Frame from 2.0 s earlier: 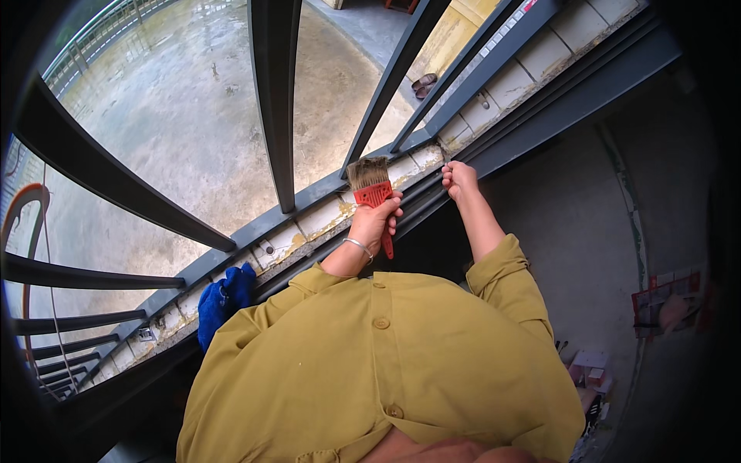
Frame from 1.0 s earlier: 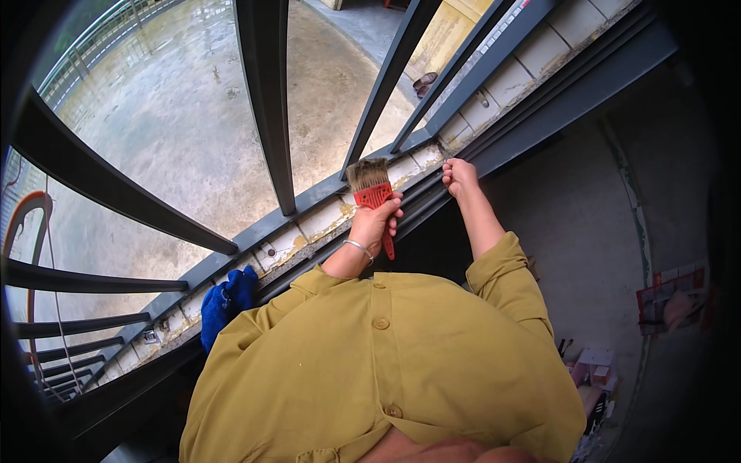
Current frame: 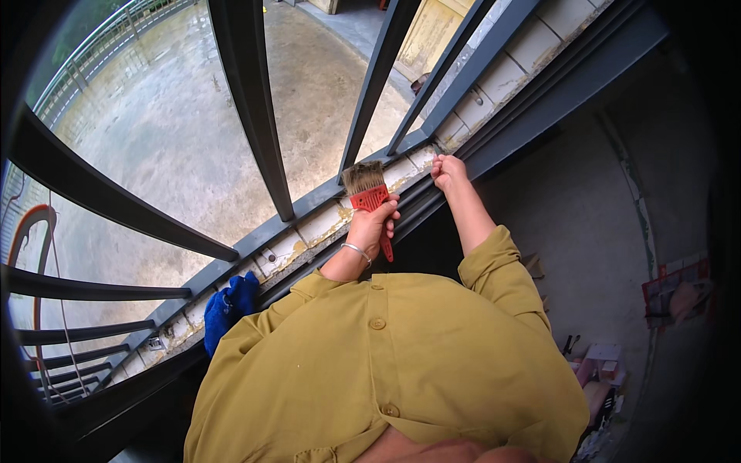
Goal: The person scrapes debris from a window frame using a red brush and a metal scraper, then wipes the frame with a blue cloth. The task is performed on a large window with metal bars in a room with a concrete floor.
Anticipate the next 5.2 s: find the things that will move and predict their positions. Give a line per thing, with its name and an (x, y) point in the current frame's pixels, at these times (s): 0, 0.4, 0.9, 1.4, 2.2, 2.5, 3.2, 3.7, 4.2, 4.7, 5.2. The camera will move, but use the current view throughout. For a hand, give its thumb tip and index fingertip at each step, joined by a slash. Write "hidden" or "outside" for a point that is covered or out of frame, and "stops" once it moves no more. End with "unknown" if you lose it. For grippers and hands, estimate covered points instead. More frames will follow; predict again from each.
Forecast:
thin metal scraper: (438, 154) (439, 154) (442, 157) (483, 249) (445, 160) (443, 157) (439, 156) (443, 155) (426, 171) (399, 211) (397, 202)
right hand: (438, 155)/(436, 155) (439, 157)/(437, 156) (442, 159)/(438, 158) (487, 247)/(483, 246) (446, 160)/(444, 163) (443, 157)/(442, 159) (441, 157)/(439, 156) (447, 157)/(442, 158) (431, 171)/(428, 175) (401, 211)/(399, 221) (434, 145)/(433, 144)

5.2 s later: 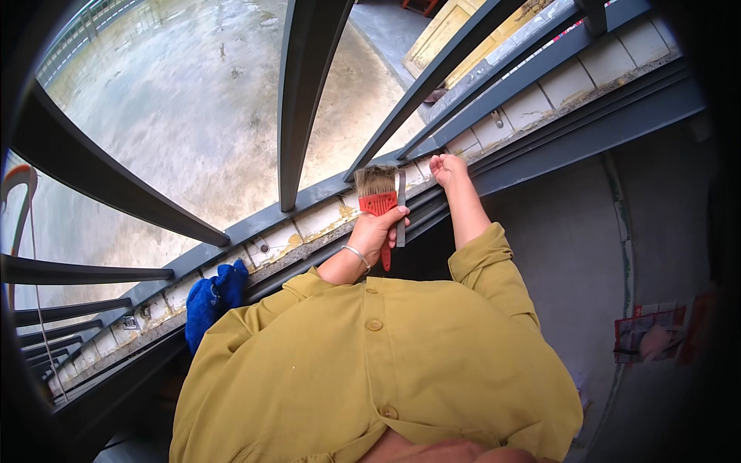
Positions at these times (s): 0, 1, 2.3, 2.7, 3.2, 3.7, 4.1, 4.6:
thin metal scraper: (402, 208) (401, 208) (445, 187) (444, 173) stops
right hand: (440, 155)/(440, 153) (436, 154)/(440, 156) (447, 192)/(438, 195) (448, 174)/(444, 173) (437, 172)/(434, 176) (442, 172)/(439, 175) stops

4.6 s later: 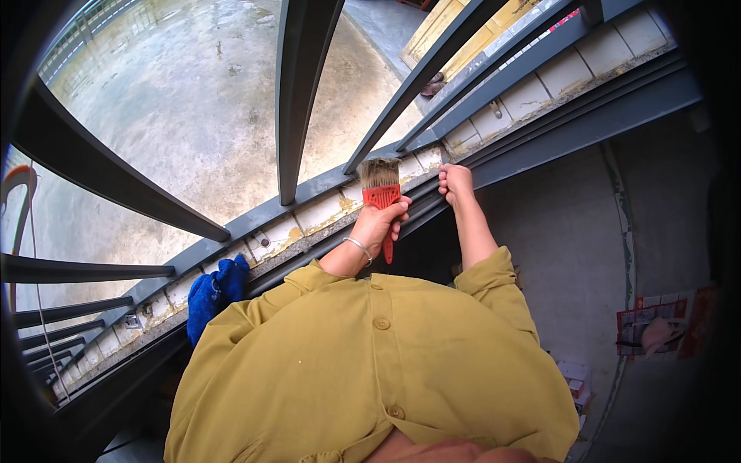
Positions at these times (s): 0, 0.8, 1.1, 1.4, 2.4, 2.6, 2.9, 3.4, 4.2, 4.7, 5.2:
right hand: (444, 164)/(439, 168) (442, 153)/(437, 155) (443, 155)/(438, 156) (444, 157)/(439, 158) (450, 156)/(447, 154) (454, 157)/(450, 155) (455, 160)/(450, 165) (450, 159)/(453, 163) (457, 156)/(456, 159) (454, 164)/(454, 167) (450, 173)/(450, 173)

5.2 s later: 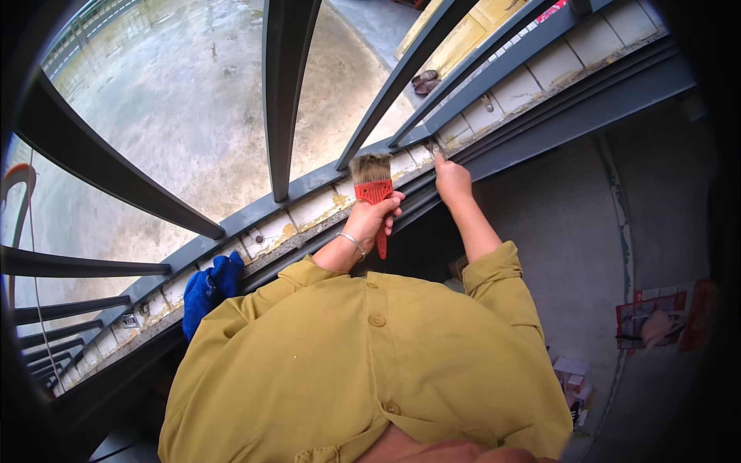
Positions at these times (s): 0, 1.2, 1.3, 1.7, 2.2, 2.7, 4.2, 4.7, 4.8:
thin metal scraper: (435, 154) (398, 203) (398, 202) (397, 203) (398, 203) (400, 204) (433, 150) (438, 150) (441, 149)
right hand: (443, 168)/(443, 168) (433, 150)/(430, 148) (430, 151)/(426, 149) (431, 149)/(427, 148) (455, 217)/(456, 211) (402, 216)/(397, 222) (431, 157)/(436, 160) (438, 159)/(442, 163) (442, 158)/(446, 162)

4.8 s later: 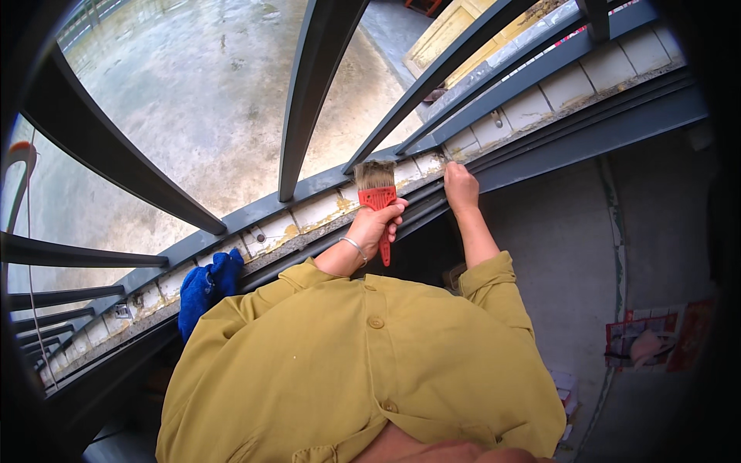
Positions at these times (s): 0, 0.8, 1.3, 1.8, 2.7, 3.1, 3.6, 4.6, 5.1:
red paintbrush: (377, 198) (376, 198) (378, 196) (400, 209) (420, 223) (424, 184) (423, 170) (446, 162) (446, 160)
thin metal scraper: (447, 160) (445, 158) (456, 164) (468, 227) (439, 221) (425, 218) (424, 233) (428, 236) (430, 237)
left hand: (402, 207)/(405, 205) (400, 207)/(404, 204) (400, 204)/(405, 206) (412, 206)/(427, 217) (409, 209)/(426, 238) (410, 215)/(416, 235) (413, 223)/(413, 236) stops
right hand: (447, 169)/(451, 173) (445, 165)/(448, 160) (458, 177)/(460, 169) (468, 248)/(466, 241) (425, 241)/(429, 223) (437, 192)/(437, 179) (434, 174)/(434, 172) (438, 167)/(443, 171) (443, 164)/(445, 164)

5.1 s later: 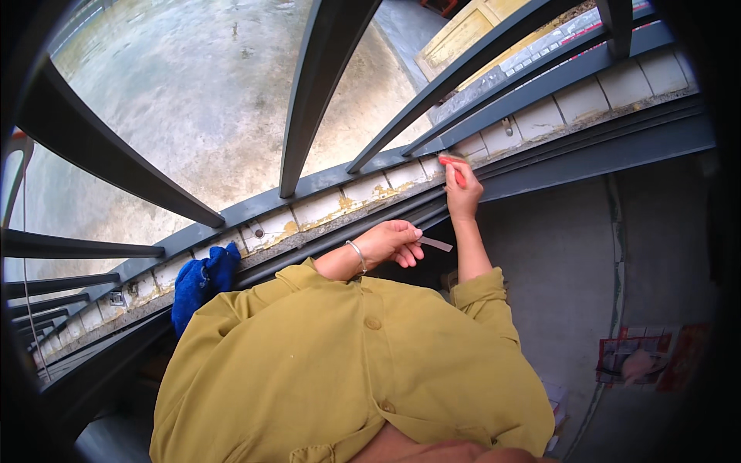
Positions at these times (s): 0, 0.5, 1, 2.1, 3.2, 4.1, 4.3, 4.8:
red paintbrush: (453, 163) (452, 158) (459, 158) (457, 168) (473, 169) (396, 196) stops
thin metal scraper: (431, 242) (430, 242) (430, 241) (432, 247) (430, 247) (462, 202) (461, 188) (455, 181)
left hand: (418, 229)/(417, 241) (419, 229)/(417, 241) (420, 230)/(417, 240) (422, 235)/(422, 243) (418, 226)/(425, 241) (411, 211)/(419, 219) stops
right hand: (449, 167)/(451, 167) (444, 171)/(443, 167) (448, 178)/(447, 173) (453, 170)/(452, 172) (463, 183)/(466, 179) (465, 222)/(463, 219) (471, 197)/(470, 193) (461, 185)/(456, 191)

